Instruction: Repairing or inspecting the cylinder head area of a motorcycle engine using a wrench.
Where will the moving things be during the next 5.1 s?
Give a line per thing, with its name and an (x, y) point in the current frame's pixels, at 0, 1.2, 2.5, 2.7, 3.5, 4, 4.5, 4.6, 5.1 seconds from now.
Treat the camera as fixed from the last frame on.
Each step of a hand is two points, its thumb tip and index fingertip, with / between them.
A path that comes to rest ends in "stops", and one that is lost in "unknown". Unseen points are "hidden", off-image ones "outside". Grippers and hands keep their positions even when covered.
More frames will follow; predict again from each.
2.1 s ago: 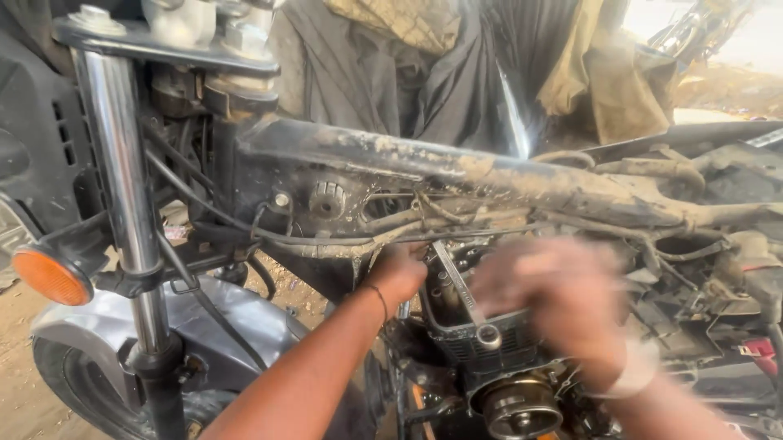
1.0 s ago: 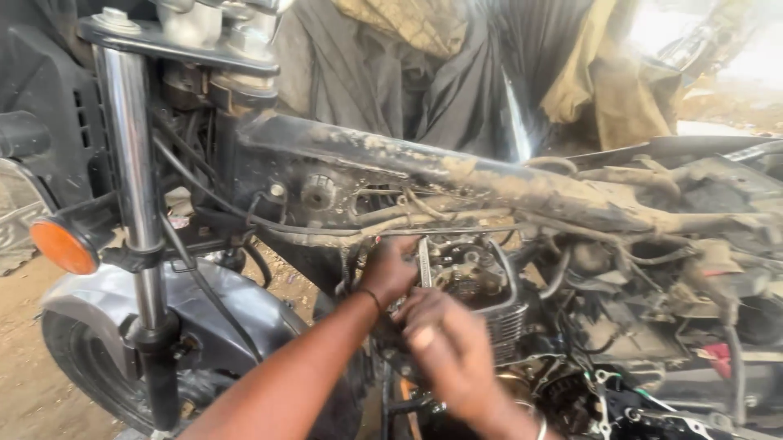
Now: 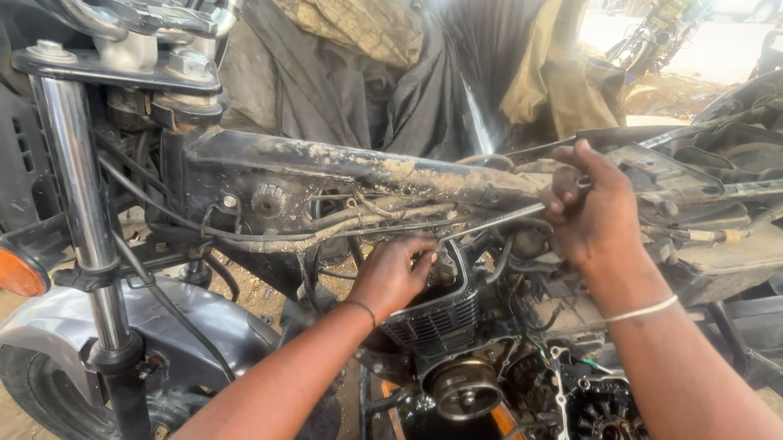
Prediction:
silver ring wrench: (511, 216) (514, 252) (484, 262) (499, 251) (515, 229) (510, 234) (502, 237) (497, 242) (504, 249)
left hand: (434, 259)/(435, 248) (469, 304)/(428, 239) (467, 297)/(425, 231) (475, 302)/(431, 238) (484, 301)/(436, 238) (478, 299)/(433, 240) (467, 297)/(423, 238) (466, 297)/(422, 238) (469, 287)/(429, 233)
right hand: (579, 145)/(557, 159) (607, 197)/(592, 232) (578, 241)/(571, 277) (595, 227)/(589, 267) (603, 177)/(606, 224) (607, 172)/(607, 212) (595, 193)/(596, 230) (593, 198)/(594, 236) (602, 220)/(599, 262)

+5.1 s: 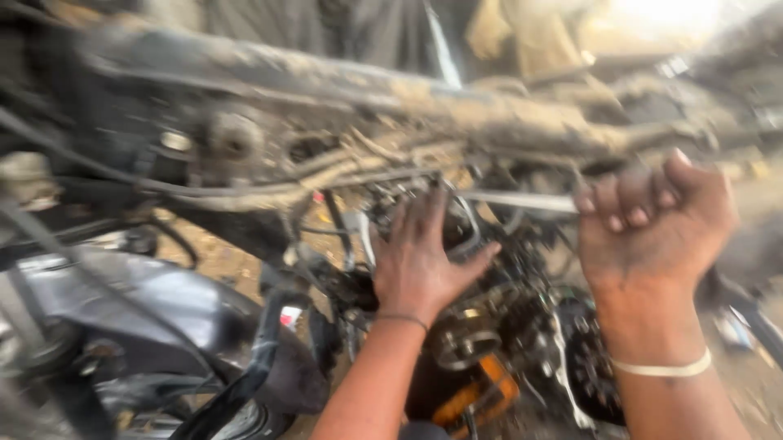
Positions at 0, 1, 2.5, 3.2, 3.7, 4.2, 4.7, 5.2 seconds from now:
silver ring wrench: (548, 202) (486, 232) (464, 265) (480, 198) (479, 198) (459, 205) (456, 268) (482, 216)
left hand: (492, 246)/(439, 188) (425, 260)/(386, 231) (407, 255)/(393, 219) (415, 236)/(402, 233) (408, 241)/(397, 226) (387, 258)/(379, 226) (394, 254)/(376, 228) (412, 247)/(401, 233)
right hand: (677, 162)/(672, 211) (586, 170)/(586, 218) (532, 271)/(523, 305) (566, 83)/(570, 138) (572, 141)/(544, 159) (554, 155)/(549, 179) (562, 272)/(554, 309) (590, 150)/(583, 190)

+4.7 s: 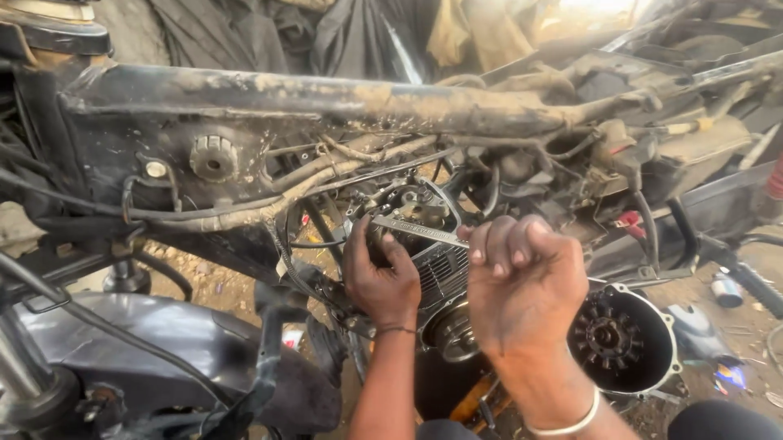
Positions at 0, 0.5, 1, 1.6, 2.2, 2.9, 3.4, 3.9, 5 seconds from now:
silver ring wrench: (440, 236) (463, 191) (459, 194) (434, 209) (466, 170) (468, 177) (462, 187) (458, 207) (457, 192)
left hand: (384, 238)/(365, 216) (401, 230)/(389, 219) (389, 233)/(379, 212) (386, 227)/(369, 203) (405, 209)/(392, 203) (407, 218)/(386, 199) (402, 234)/(387, 198) (401, 225)/(386, 199) (408, 255)/(389, 214)
right hand: (539, 226)/(536, 261) (556, 115)/(554, 153) (546, 127)/(540, 169) (522, 180)/(512, 217) (542, 98)/(535, 140) (540, 110)/(535, 148) (543, 135)/(539, 171) (552, 165)/(538, 206) (548, 126)/(547, 157)

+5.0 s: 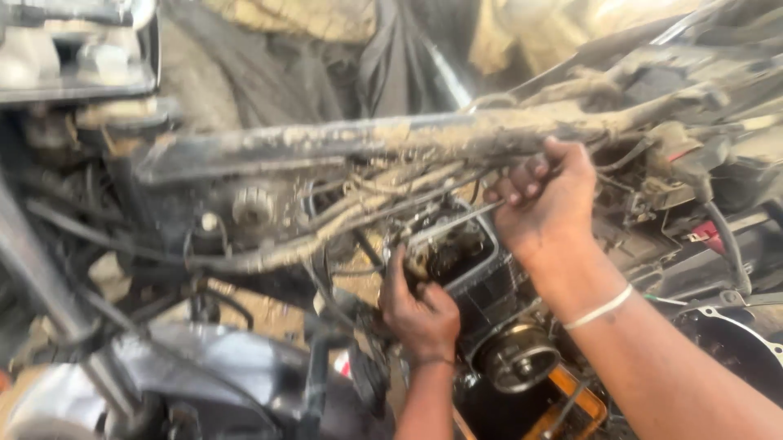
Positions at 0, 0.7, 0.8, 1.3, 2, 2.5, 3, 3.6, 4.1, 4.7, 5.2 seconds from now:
silver ring wrench: (465, 218) (468, 253) (480, 261) (531, 202) (554, 162) (542, 166) (531, 170) (535, 175) (565, 161) (560, 168) (542, 163)
left hand: (422, 282)/(400, 243) (422, 292)/(399, 253) (425, 293)/(401, 253) (449, 233)/(433, 227) (478, 240)/(465, 212) (476, 247)/(452, 209) (473, 254)/(445, 209) (474, 252)/(444, 207) (477, 218)/(460, 210) (459, 191)/(447, 184) (447, 196)/(444, 193)
right hand: (555, 141)/(555, 174) (561, 207)/(560, 244) (573, 220)/(573, 256) (641, 138)/(653, 185) (665, 56)/(629, 84) (639, 63)/(624, 91) (641, 75)/(629, 102) (664, 86)/(650, 115) (684, 72)/(666, 104) (666, 129)/(642, 154) (658, 99)/(634, 138)

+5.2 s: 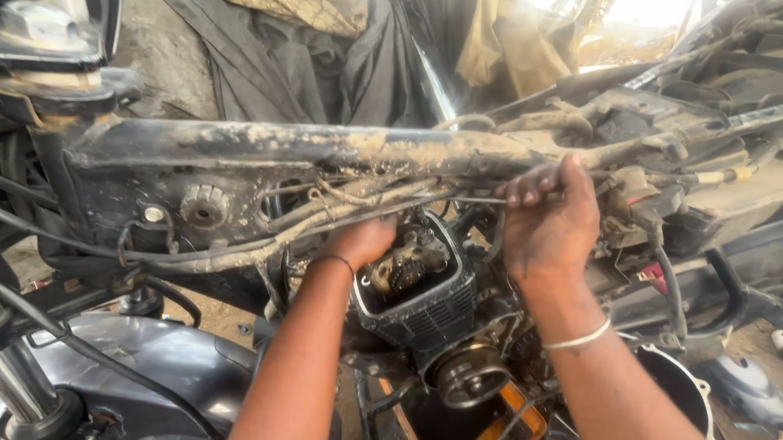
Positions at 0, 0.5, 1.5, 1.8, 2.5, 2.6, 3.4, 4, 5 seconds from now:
silver ring wrench: (480, 200) (492, 201) (455, 230) (427, 235) (394, 233) (393, 237) (479, 207) (458, 212) (359, 243)
left hand: (400, 214)/(399, 209) (401, 221)/(393, 212) (408, 229)/(407, 213) (394, 221)/(396, 215) (363, 222)/(391, 199) (377, 212)/(399, 206) (388, 222)/(382, 213) (376, 228)/(360, 227) (379, 395)/(363, 362)
right hand: (583, 159)/(559, 192) (582, 165)/(563, 176) (484, 289)/(514, 288) (408, 352)/(429, 340) (281, 344)/(317, 319) (281, 364)/(318, 336) (536, 206)/(542, 233) (487, 276)/(526, 264) (268, 340)/(283, 334)

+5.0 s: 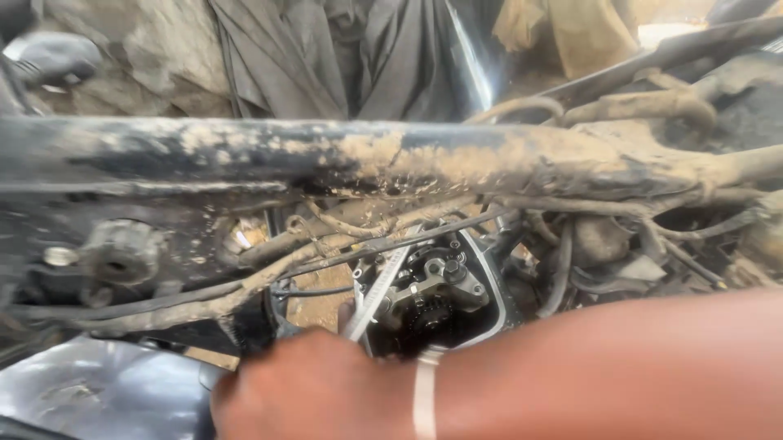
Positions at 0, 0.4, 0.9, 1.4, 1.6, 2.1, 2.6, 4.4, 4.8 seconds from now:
silver ring wrench: (377, 293) (378, 313) (399, 335) (536, 403) (601, 410) (607, 379) (636, 344) (406, 315) (395, 328)
left hand: outside/(380, 399) (396, 356)/(382, 320) (412, 346)/(408, 296) (459, 306)/(445, 264) (449, 290)/(447, 273) (452, 282)/(445, 264) (444, 290)/(439, 277) outside/(391, 430) (411, 356)/(381, 325)
right hand: (252, 436)/(276, 415) outside/(272, 397) outside outside outside outside outside/(753, 357) outside/(321, 429) outside/(292, 428)

